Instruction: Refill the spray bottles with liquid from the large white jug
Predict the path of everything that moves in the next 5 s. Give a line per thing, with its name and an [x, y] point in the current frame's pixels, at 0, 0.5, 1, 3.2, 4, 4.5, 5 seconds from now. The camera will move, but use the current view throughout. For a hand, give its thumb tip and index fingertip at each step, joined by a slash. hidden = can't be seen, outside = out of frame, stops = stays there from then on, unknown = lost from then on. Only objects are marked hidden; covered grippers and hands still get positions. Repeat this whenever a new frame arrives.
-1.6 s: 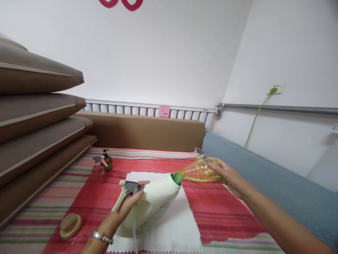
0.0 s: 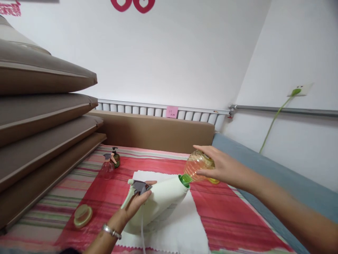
large white jug: [160, 200] [160, 200] [163, 200] [152, 179] [158, 170] stops
ribbed yellow spray bottle: [200, 166] [190, 167] [190, 168] [221, 209] [197, 211] [181, 213] [176, 215]
grey and pale green spray head: [138, 187] [139, 188] [140, 189] [123, 169] [137, 163] [116, 181] [139, 188]
left hand: [150, 191]/[154, 183] [150, 192]/[154, 184] [151, 196]/[155, 184] [137, 168]/[141, 162] [146, 161]/[147, 161] [128, 170]/[130, 167] [150, 179]/[150, 175]
right hand: [197, 169]/[193, 147] [188, 173]/[182, 150] [186, 173]/[183, 152] [230, 211]/[221, 201] unknown

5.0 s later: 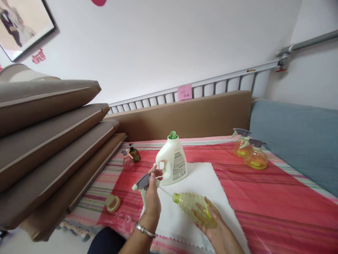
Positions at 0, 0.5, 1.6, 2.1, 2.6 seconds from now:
ribbed yellow spray bottle: [195, 208] [195, 208] [186, 207] stops
grey and pale green spray head: [144, 182] [164, 188] [161, 176] [158, 177] hidden
left hand: [153, 173]/[156, 168] [172, 185]/[178, 187] [169, 174]/[174, 179] [166, 175]/[172, 178] unknown
right hand: [210, 206]/[205, 197] [208, 202]/[200, 197] [202, 211]/[195, 201] [200, 215]/[196, 201] [202, 211]/[194, 203]

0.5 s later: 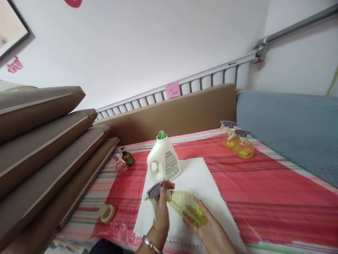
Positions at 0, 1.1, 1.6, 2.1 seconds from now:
ribbed yellow spray bottle: [187, 207] [178, 207] stops
grey and pale green spray head: [155, 191] [150, 180] [147, 181] hidden
left hand: [162, 187]/[169, 187] [157, 176]/[164, 181] [155, 177]/[161, 180] unknown
right hand: [199, 199]/[191, 195] [192, 209]/[188, 200] [190, 214]/[189, 198] [192, 210]/[187, 201]

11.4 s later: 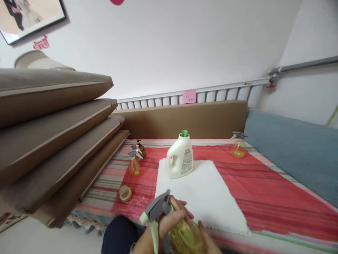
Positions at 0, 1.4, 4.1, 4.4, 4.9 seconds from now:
large white jug: [181, 157] [181, 157] [181, 182] [181, 184] [184, 184]
smooth yellow spray bottle: [187, 238] [189, 239] [262, 212] [251, 170] [234, 154]
grey and pale green spray head: [157, 210] [142, 176] [155, 170] [158, 171] [162, 170]
left hand: [183, 211]/[185, 218] [162, 173]/[162, 180] [172, 170]/[172, 164] [173, 175]/[173, 165] [177, 175]/[177, 165]
right hand: [194, 217]/[178, 218] [192, 220]/[181, 225] [267, 199]/[256, 198] [260, 162]/[249, 158] [241, 145]/[236, 144]

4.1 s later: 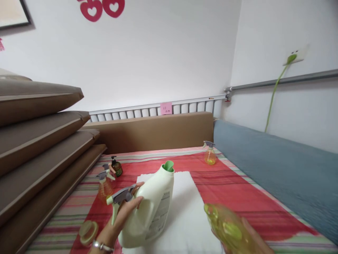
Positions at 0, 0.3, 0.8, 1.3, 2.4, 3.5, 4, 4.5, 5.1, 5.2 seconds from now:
smooth yellow spray bottle: [228, 229] [213, 185] [200, 167] [199, 166] [197, 161] [172, 158] [173, 158] [172, 158] [187, 156] [193, 160]
grey and pale green spray head: [122, 197] [125, 197] [130, 195] [131, 195] [132, 196] [130, 198] [129, 198] [129, 199] [129, 200] [128, 202]
left hand: [141, 194]/[143, 185] [141, 200]/[143, 186] [145, 200]/[148, 186] [146, 200]/[149, 186] [147, 200]/[150, 187] [145, 202]/[149, 188] [143, 204]/[147, 189] [143, 204]/[147, 190] [143, 208]/[147, 190] [143, 208]/[146, 191]
right hand: [230, 212]/[222, 212] [219, 176]/[211, 172] [204, 159]/[201, 158] [201, 156]/[199, 155] [195, 151]/[197, 147] [171, 168]/[163, 147] [171, 164]/[165, 144] [171, 167]/[164, 146] [183, 153]/[186, 138] [197, 150]/[195, 144]

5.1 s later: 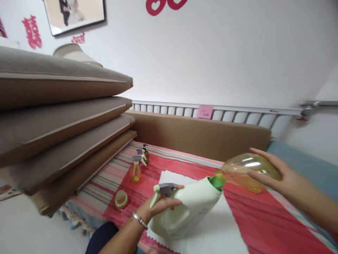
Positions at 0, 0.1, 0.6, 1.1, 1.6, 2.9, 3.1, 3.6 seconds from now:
large white jug: [190, 207] [191, 206] [199, 195] [199, 176] stops
smooth yellow spray bottle: [248, 171] [251, 179] [256, 213] [255, 214] [214, 222] [211, 222] [208, 218] [206, 215]
grey and pale green spray head: [166, 190] [165, 191] [161, 178] [167, 169] [154, 178] [180, 182] [184, 183] [184, 176]
left hand: [182, 203]/[183, 188] [182, 203]/[182, 188] [181, 182]/[179, 173] [181, 166]/[178, 163] [169, 170]/[166, 167] unknown
right hand: [246, 167]/[247, 150] [266, 169]/[257, 161] [273, 212]/[256, 200] [271, 212]/[253, 203] [228, 212]/[214, 208] [223, 216]/[211, 212] [224, 220]/[210, 209] [222, 221]/[207, 212]

